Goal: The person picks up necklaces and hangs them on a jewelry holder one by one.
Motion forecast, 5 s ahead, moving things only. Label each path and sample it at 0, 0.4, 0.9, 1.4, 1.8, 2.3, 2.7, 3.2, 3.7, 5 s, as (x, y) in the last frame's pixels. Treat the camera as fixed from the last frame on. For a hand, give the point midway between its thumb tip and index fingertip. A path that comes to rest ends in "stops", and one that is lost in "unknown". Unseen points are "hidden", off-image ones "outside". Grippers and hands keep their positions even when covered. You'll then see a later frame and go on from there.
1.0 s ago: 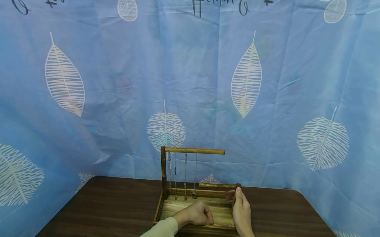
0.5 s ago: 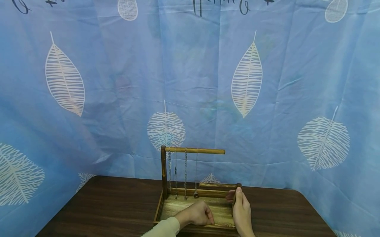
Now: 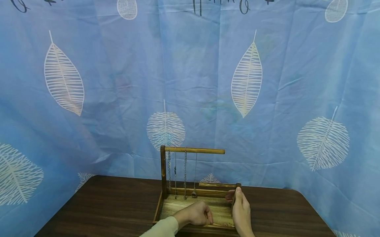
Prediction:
thin silver necklace: hidden hidden hidden hidden hidden (206, 222) (207, 219) (212, 210) (213, 199) (194, 176)
left hand: (215, 224) (215, 224) (213, 224) (213, 225) (213, 224) (214, 220) (214, 213) (218, 204) (220, 191) (199, 159)

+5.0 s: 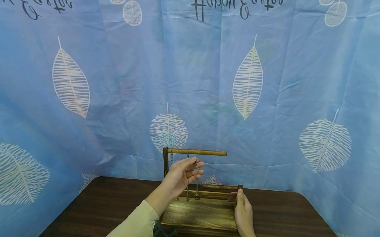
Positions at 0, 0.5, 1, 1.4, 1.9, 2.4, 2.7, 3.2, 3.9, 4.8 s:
thin silver necklace: (197, 176) (190, 174) (186, 178) (184, 179) (185, 179) (185, 179) (188, 177) (194, 174) (202, 174) (214, 173)
left hand: (201, 160) (196, 151) (194, 149) (194, 149) (195, 148) (198, 149) (202, 147) (209, 146) (216, 148) (227, 148)

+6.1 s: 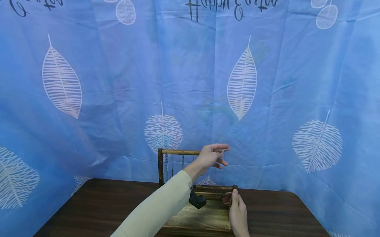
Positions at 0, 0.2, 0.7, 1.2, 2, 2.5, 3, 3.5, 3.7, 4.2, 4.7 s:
thin silver necklace: (220, 170) (219, 170) (213, 171) (208, 171) (199, 171) stops
left hand: (231, 149) (229, 149) (223, 148) (216, 148) (205, 148) (206, 154) (210, 160) (211, 163) (210, 163) (209, 173) (226, 220)

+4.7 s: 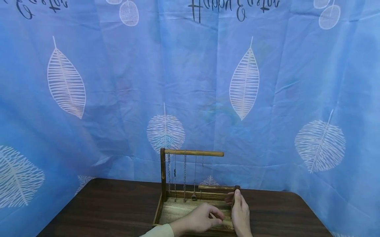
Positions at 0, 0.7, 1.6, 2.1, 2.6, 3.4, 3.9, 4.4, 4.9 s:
thin gold necklace: (227, 227) (227, 227) hidden hidden hidden (229, 226) (226, 224) (228, 214) (226, 199)
left hand: (228, 220) (234, 228) (232, 227) (233, 228) (233, 228) (233, 226) (229, 220) (232, 204) (232, 187)

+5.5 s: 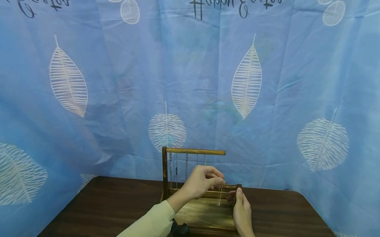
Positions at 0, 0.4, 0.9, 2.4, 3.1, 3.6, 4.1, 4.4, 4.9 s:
thin gold necklace: (220, 194) (219, 192) (220, 188) (198, 176) (193, 175) (196, 176) (202, 176) (205, 177) (214, 178)
left hand: (229, 180) (226, 180) (226, 173) (206, 149) (199, 147) (202, 150) (208, 151) (213, 152) (222, 154)

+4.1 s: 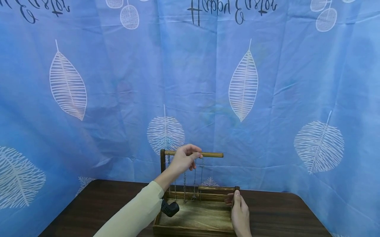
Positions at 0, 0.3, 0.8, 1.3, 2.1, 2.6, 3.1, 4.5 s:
thin gold necklace: (200, 178) (203, 179) (212, 180) (220, 179) (224, 176) (220, 176) (213, 177) (212, 177)
left hand: (206, 153) (210, 154) (220, 156) (229, 156) (234, 156) (228, 154) (227, 153) (221, 155)

